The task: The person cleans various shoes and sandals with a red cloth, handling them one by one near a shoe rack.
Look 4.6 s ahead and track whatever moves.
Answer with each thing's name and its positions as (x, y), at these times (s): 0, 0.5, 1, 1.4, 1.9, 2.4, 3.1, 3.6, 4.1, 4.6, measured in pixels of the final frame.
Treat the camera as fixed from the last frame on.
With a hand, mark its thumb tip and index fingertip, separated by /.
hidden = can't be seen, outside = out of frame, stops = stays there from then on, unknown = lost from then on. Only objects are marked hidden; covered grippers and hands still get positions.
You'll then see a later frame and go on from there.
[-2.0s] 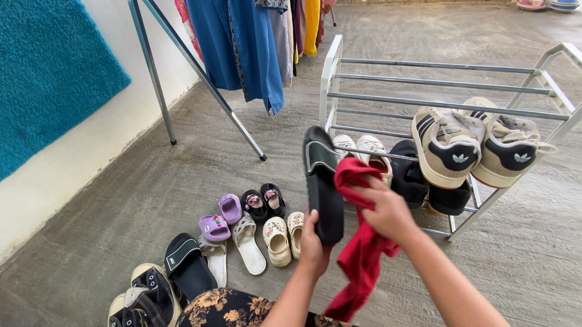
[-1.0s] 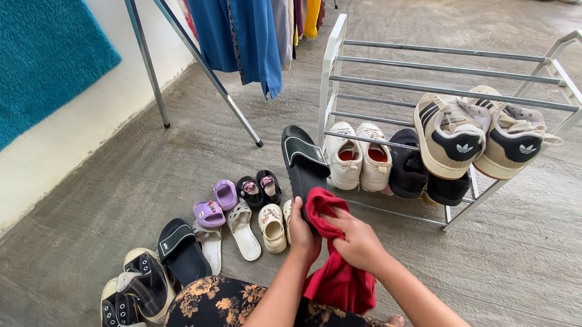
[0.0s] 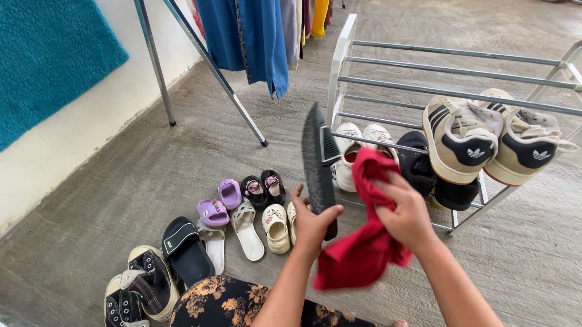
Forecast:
black slide sandal: (319, 168) (311, 174) (295, 180) (331, 181) (357, 196) (367, 196) (375, 196) (372, 200) (354, 186) (321, 176)
red cloth: (366, 232) (350, 248) (370, 248) (370, 220) (388, 177) (391, 209) (433, 210) (433, 219) (385, 213) (380, 258)
left hand: (339, 208)/(302, 185) (288, 204)/(309, 192) (295, 201)/(316, 190) (312, 212)/(339, 206) (349, 230)/(344, 194) (348, 242)/(357, 214) (353, 239)/(355, 209) (350, 243)/(355, 212) (342, 228)/(348, 211) (319, 213)/(326, 201)
right hand: (380, 206)/(368, 182) (347, 246)/(326, 226) (385, 220)/(374, 197) (375, 192)/(368, 166) (400, 183)/(379, 160) (415, 164)/(414, 139) (474, 186)/(486, 168) (448, 188)/(440, 162) (396, 212)/(390, 187) (385, 230)/(373, 209)

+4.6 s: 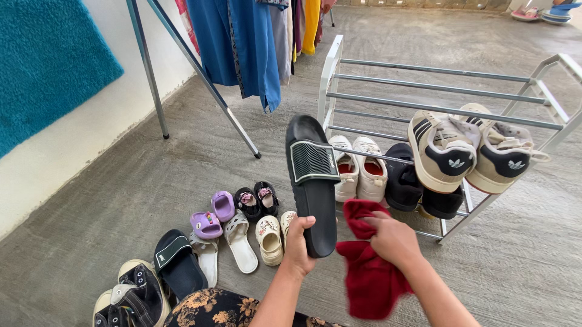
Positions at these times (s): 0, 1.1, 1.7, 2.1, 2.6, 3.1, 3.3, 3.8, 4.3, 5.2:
black slide sandal: (313, 183) (332, 185) (290, 195) (330, 198) (312, 194) (306, 202) (330, 221) (338, 208) (350, 211) (326, 205)
red cloth: (371, 263) (339, 232) (346, 281) (376, 217) (364, 270) (389, 266) (369, 200) (406, 221) (374, 213) (357, 237)
left hand: (311, 220)/(318, 208) (303, 213)/(319, 201) (279, 205)/(307, 205) (300, 209)/(346, 213) (301, 212)/(325, 211) (312, 223)/(308, 211) (336, 228)/(329, 209) (334, 228)/(329, 212) (337, 234)/(335, 218) (329, 220)/(324, 205)
right hand: (376, 235)/(364, 216) (343, 243)/(323, 220) (362, 273)/(343, 262) (371, 191)/(365, 162) (357, 244)/(341, 213) (387, 233)/(375, 212) (366, 215)/(348, 195) (408, 185)/(400, 165) (390, 192)/(385, 169) (364, 217)/(365, 190)

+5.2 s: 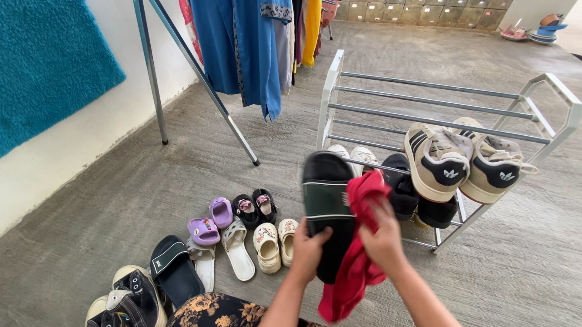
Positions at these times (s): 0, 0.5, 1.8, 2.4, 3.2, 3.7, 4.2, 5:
black slide sandal: (328, 213) (333, 215) (291, 202) (309, 209) (331, 223) (342, 209) (337, 206) (317, 215)
red cloth: (358, 245) (363, 232) (374, 282) (360, 283) (363, 223) (379, 178) (363, 192) (351, 267)
left hand: (331, 228)/(326, 214) (339, 240)/(325, 207) (275, 209)/(288, 203) (297, 216)/(301, 207) (337, 223)/(331, 211) (336, 217)/(341, 206) (327, 217)/(332, 208) (299, 219)/(320, 214)
right hand: (365, 226)/(366, 199) (369, 224)/(358, 198) (371, 252)/(361, 234) (369, 269)/(348, 246) (364, 217)/(351, 202) (393, 185)/(381, 162) (367, 199)/(363, 174) (355, 268)/(345, 247)

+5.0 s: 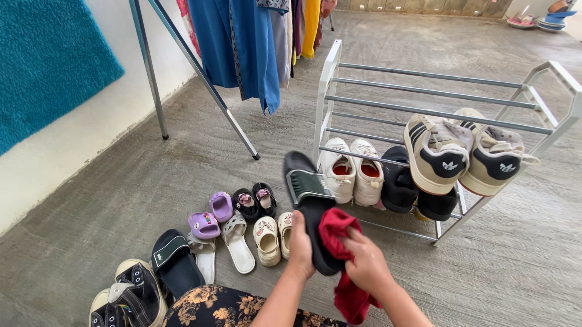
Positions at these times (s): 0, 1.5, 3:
black slide sandal: (311, 207) (234, 192) (199, 263)
red cloth: (346, 259) (339, 266) (328, 239)
left hand: (294, 212)/(316, 207) (254, 195)/(250, 192) (348, 196)/(341, 173)
right hand: (350, 260)/(341, 239) (339, 254)/(325, 234) (337, 227)/(361, 180)

